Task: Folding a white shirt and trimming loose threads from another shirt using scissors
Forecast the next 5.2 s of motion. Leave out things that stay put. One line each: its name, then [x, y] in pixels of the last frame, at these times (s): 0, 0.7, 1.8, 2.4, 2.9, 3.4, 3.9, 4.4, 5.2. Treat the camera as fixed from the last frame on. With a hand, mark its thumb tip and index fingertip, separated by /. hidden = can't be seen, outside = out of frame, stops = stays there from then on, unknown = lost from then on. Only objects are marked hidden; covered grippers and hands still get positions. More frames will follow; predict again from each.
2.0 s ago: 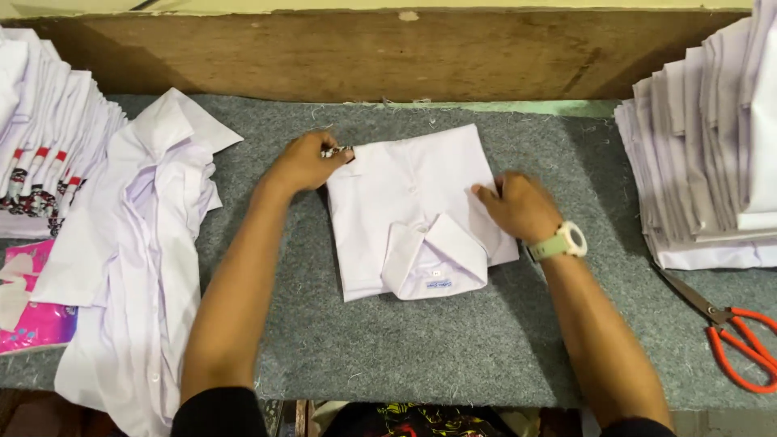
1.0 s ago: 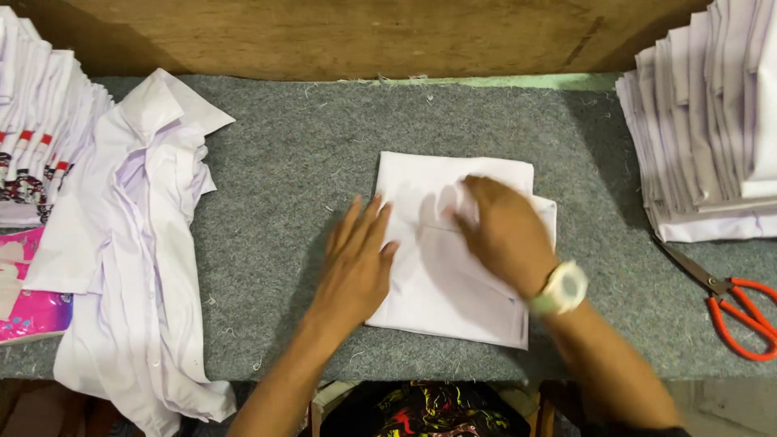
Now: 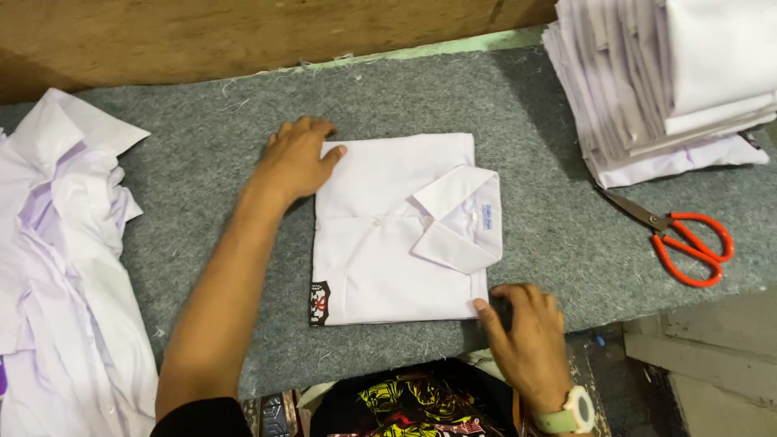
folded white shirt with badge: [401, 228] [394, 270] [391, 261] [391, 262] [389, 260] [389, 260] [388, 258] stops
left hand: [341, 149]/[335, 130] [325, 352]/[328, 346] [297, 200]/[282, 172] [344, 192]/[349, 174] [333, 184]/[340, 179] [331, 188]/[333, 165] [338, 189]/[329, 173] [337, 187]/[333, 168] [326, 187]/[330, 170]
right hand: [478, 306]/[492, 294] [464, 180]/[467, 171] [469, 178]/[467, 167] [401, 158]/[396, 146] [423, 173]/[406, 162] [420, 169]/[408, 161] [427, 175]/[417, 165] [423, 168]/[414, 145] [352, 205]/[338, 191]

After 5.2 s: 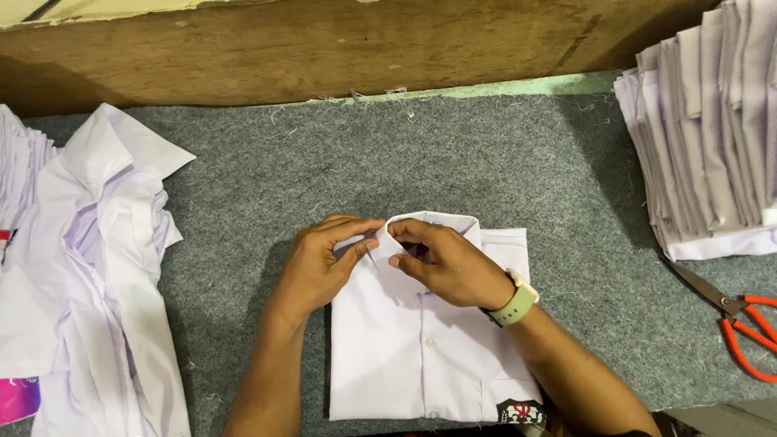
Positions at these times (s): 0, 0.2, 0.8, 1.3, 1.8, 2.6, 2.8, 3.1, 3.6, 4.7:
left hand: [374, 242]/[380, 224] [377, 243]/[385, 226] [378, 243]/[390, 226] [385, 240]/[390, 228] [394, 240]/[394, 233] [376, 242]/[376, 230] [376, 239]/[375, 228] [364, 238]/[366, 231] [346, 235]/[347, 235] [426, 351]/[435, 312]
right hand: [398, 262]/[384, 242] [397, 258]/[381, 243] [405, 258]/[397, 226] [409, 258]/[402, 222] [409, 256]/[397, 224] [483, 237]/[472, 223] [486, 232]/[479, 225] [481, 246]/[479, 230] [502, 237]/[503, 237] [479, 337]/[472, 311]

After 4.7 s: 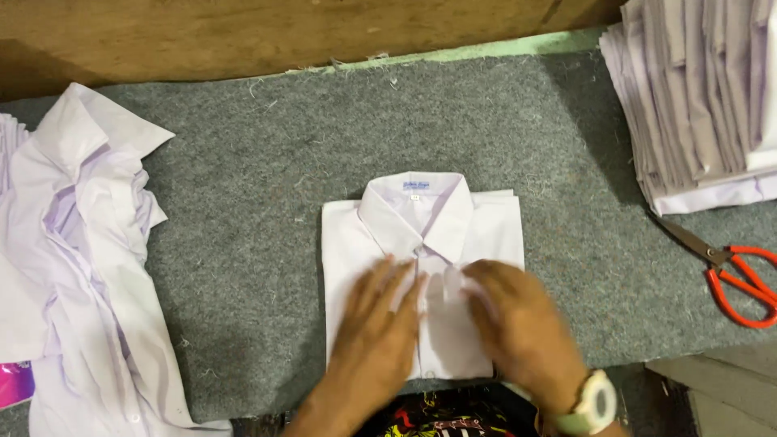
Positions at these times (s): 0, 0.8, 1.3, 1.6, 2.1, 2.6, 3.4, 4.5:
left hand: [418, 314]/[424, 276] [431, 321]/[426, 279] [435, 316]/[423, 272] [435, 315]/[420, 268] [449, 357]/[456, 308] [433, 339]/[423, 289] [367, 328]/[327, 282] [347, 220]/[331, 191]
right hand: [469, 299]/[461, 275] [443, 306]/[441, 267] [423, 250]/[430, 236] [425, 245]/[429, 232] [424, 245]/[428, 231] [443, 331]/[453, 280] [445, 340]/[456, 281] [503, 209]/[524, 207]

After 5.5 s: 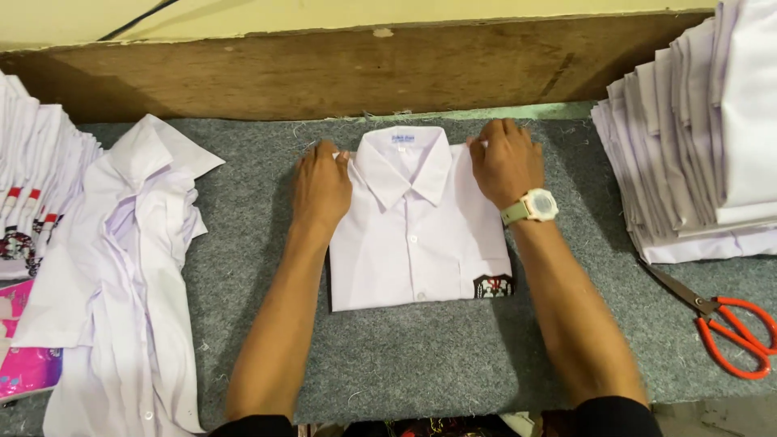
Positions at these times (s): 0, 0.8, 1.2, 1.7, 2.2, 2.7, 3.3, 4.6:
left hand: [344, 153]/[337, 156] [396, 224]/[360, 189] [372, 201]/[352, 172] [369, 202]/[342, 167] [408, 234]/[380, 204] [382, 250]/[394, 230] [414, 258]/[396, 218] [340, 168]/[325, 166]
right hand: [475, 146]/[487, 143] [421, 235]/[444, 196] [422, 235]/[445, 196] [423, 235]/[447, 196] [422, 234]/[445, 195] [422, 234]/[446, 196] [426, 238]/[442, 200] [474, 171]/[483, 170]

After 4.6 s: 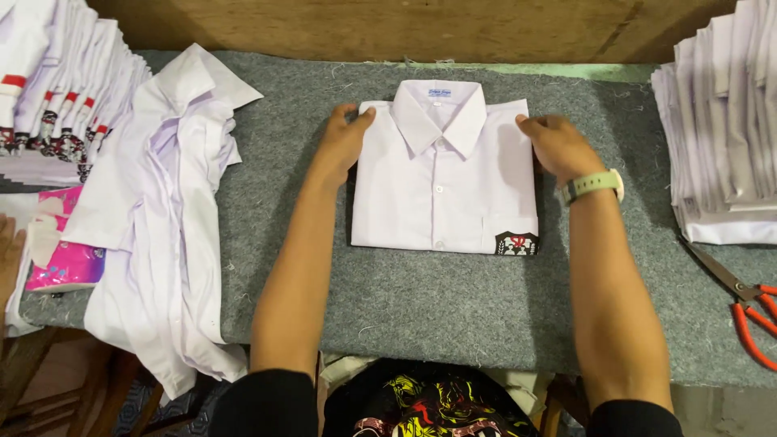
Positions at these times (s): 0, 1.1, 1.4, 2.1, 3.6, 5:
folded white shirt with badge: [443, 174] [468, 201] [467, 200] [465, 199] [488, 275] outside
left hand: [376, 109]/[360, 110] [371, 258]/[384, 261] [446, 256]/[454, 211] [430, 275]/[442, 232] [339, 232]/[333, 183] outside
right hand: [513, 125]/[522, 129] [562, 284]/[547, 277] [490, 272]/[486, 225] [506, 282]/[491, 246] [671, 244]/[684, 210] unknown

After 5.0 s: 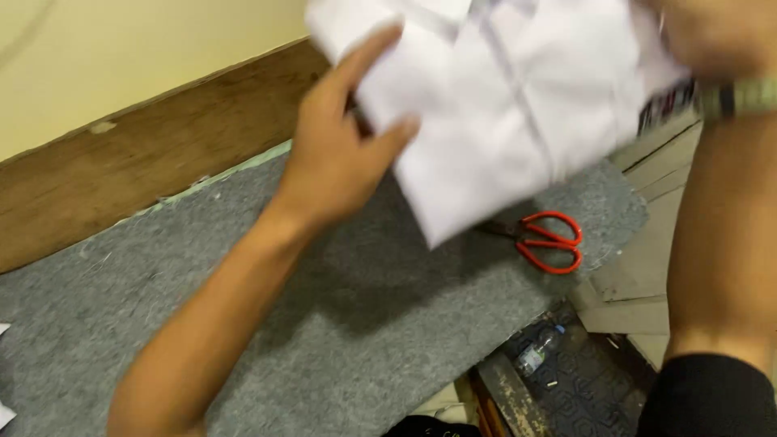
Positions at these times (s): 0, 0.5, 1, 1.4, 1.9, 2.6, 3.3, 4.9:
folded white shirt with badge: [504, 91] [490, 35] [489, 34] [489, 34] [489, 34] hidden hidden hidden
left hand: [409, 124]/[394, 39] [431, 67]/outside [399, 121]/[371, 47] [300, 300]/[292, 248] [255, 307]/[244, 271] [249, 309]/[238, 273] outside outside

